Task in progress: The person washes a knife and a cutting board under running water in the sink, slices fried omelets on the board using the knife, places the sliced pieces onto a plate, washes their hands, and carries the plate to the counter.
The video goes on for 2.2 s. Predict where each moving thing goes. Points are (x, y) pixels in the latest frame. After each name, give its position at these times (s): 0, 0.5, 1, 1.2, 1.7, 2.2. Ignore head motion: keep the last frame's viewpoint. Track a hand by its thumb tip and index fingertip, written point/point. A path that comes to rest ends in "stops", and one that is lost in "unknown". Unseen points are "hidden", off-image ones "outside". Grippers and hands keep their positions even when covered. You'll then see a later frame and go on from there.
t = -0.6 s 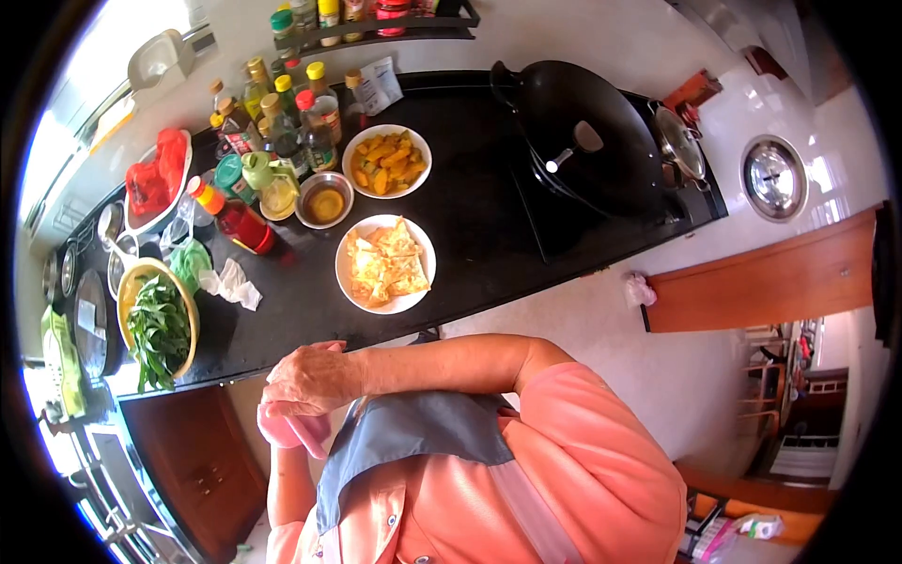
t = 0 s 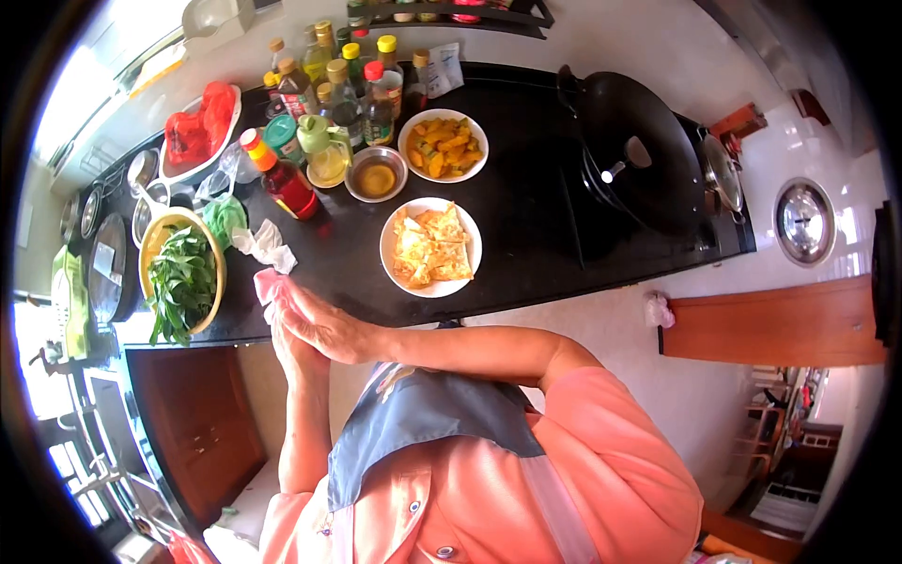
pink cloth: (273, 293) (286, 284) (303, 287) stops
left hand: (295, 298)/(297, 290) (293, 295)/(287, 288) (268, 291)/(249, 277) (290, 289)/(265, 277) (315, 192)/(253, 194) (304, 178)/(278, 177)
right hand: (287, 315)/(287, 274) (396, 312)/(388, 303) (611, 286)/(614, 279) (648, 275)/(652, 270) (608, 323)/(614, 312) (559, 398)/(563, 391)

